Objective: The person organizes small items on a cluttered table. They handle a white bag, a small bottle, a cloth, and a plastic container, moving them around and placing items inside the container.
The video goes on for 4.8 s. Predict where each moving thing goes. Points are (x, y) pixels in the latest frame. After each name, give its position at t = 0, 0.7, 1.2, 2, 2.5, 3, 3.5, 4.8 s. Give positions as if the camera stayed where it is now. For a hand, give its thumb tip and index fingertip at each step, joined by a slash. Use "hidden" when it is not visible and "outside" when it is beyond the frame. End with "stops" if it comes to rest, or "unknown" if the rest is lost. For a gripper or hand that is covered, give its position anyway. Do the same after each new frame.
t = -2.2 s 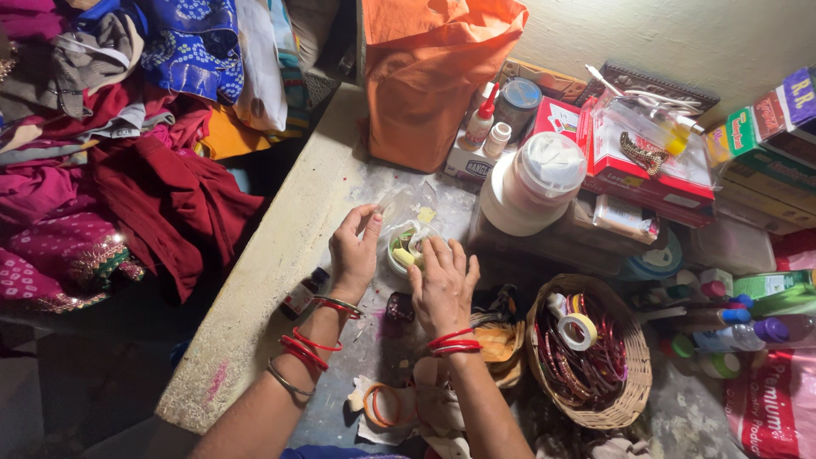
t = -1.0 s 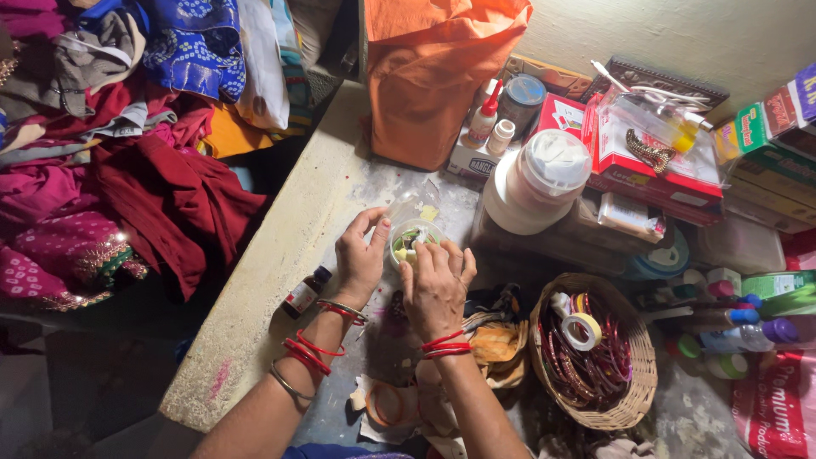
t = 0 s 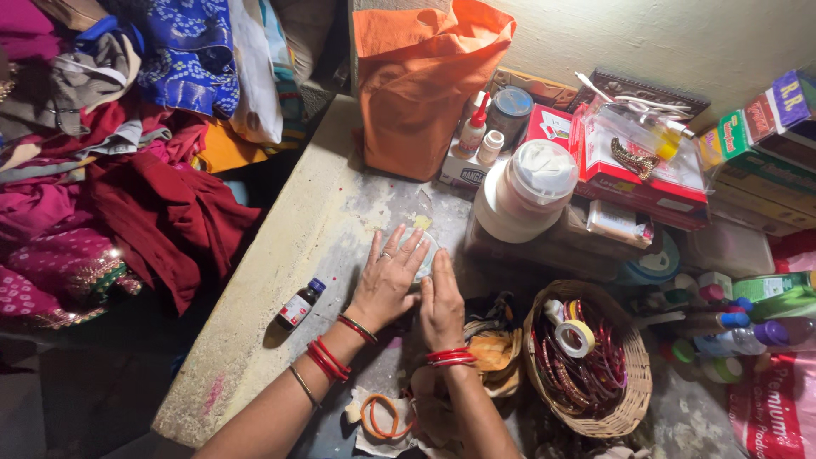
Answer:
small round clear plastic container: (418, 256) (423, 262) (422, 255) (424, 258) (417, 254) (455, 203) (508, 147) (549, 162)
clear round plastic lid: (416, 251) (421, 257) (420, 249) (423, 253) (418, 249) (457, 197) (510, 139) (557, 151)
small round tub with white contents: (542, 173) (542, 173) (542, 173) (542, 173) (542, 173) (554, 165) (559, 170) (572, 136)
left hand: (419, 292)/(425, 239) (422, 293)/(434, 231) (428, 281)/(433, 225) (428, 280)/(433, 225) (429, 281)/(401, 216) (475, 241)/(427, 149) (528, 184)/(482, 79) (490, 211)/(469, 133)
right hand: (428, 278)/(441, 251) (426, 292)/(449, 264) (430, 286)/(432, 264) (428, 286)/(431, 268) (485, 271)/(498, 246) (550, 168)/(605, 140) (533, 188)/(571, 162) (571, 199)/(616, 167)

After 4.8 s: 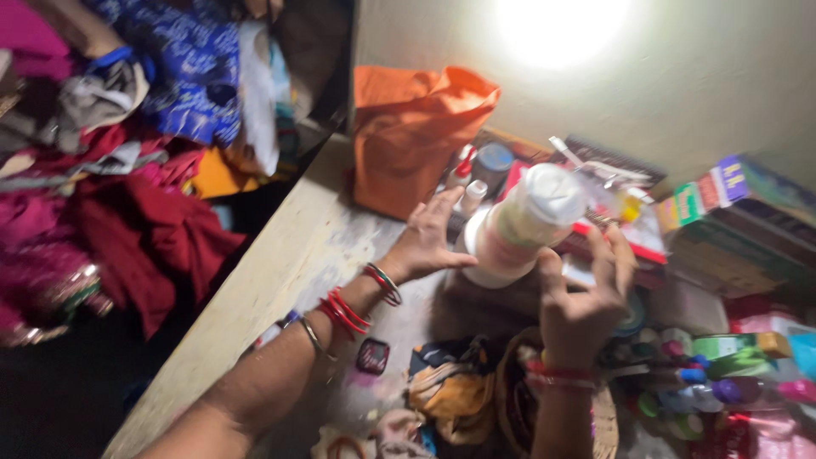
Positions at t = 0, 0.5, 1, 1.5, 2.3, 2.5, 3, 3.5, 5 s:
small black tray of beads: (372, 356) (372, 356) (380, 355) (409, 364) (406, 387) (406, 388) (414, 391) (414, 394) (413, 401)
left hand: (471, 262)/(456, 190) (336, 298)/(333, 270) (355, 319)/(357, 306) (395, 349)/(408, 352) (401, 367)/(404, 376) (401, 370)/(405, 377) (402, 370)/(406, 378) (402, 373)/(407, 379) (404, 378)/(406, 386)
right hand: (542, 257)/(582, 233) (408, 384)/(412, 360) (376, 376)/(388, 341) (404, 387)/(427, 349) (406, 381)/(410, 382) (410, 382)/(414, 381) (424, 383)/(428, 384) (438, 391)/(436, 382) (440, 391)/(435, 383)

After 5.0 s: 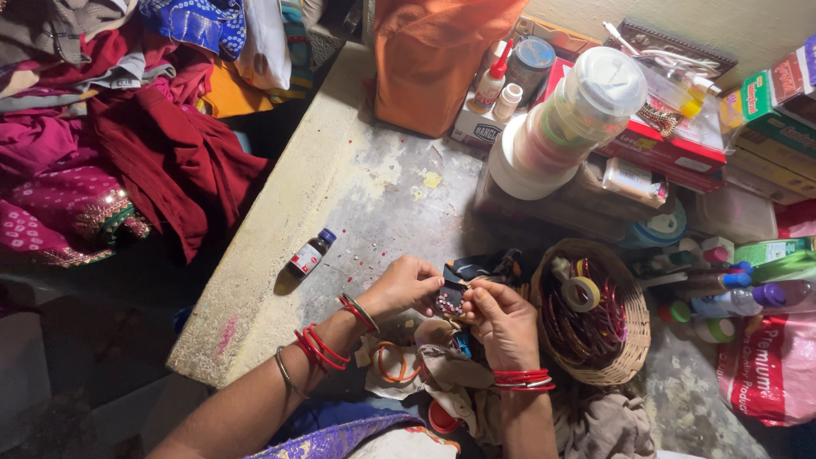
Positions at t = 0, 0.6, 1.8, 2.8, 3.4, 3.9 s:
small black tray of beads: (450, 302) (449, 302) (418, 287) hidden (421, 298) (421, 298)
small brown bottle with blue cap: (310, 254) (310, 254) (295, 260) (407, 262) (444, 263) (454, 254)
left hand: (441, 281)/(443, 289) (442, 283)/(444, 290) (362, 255)/(350, 237) (385, 250)/(403, 233) (418, 249)/(434, 224) (428, 238)/(453, 202)
right hand: (480, 291)/(475, 284) (480, 292)/(468, 284) (406, 301)/(412, 260) (453, 283)/(431, 270) (453, 301)/(474, 281) (476, 296)/(484, 265)

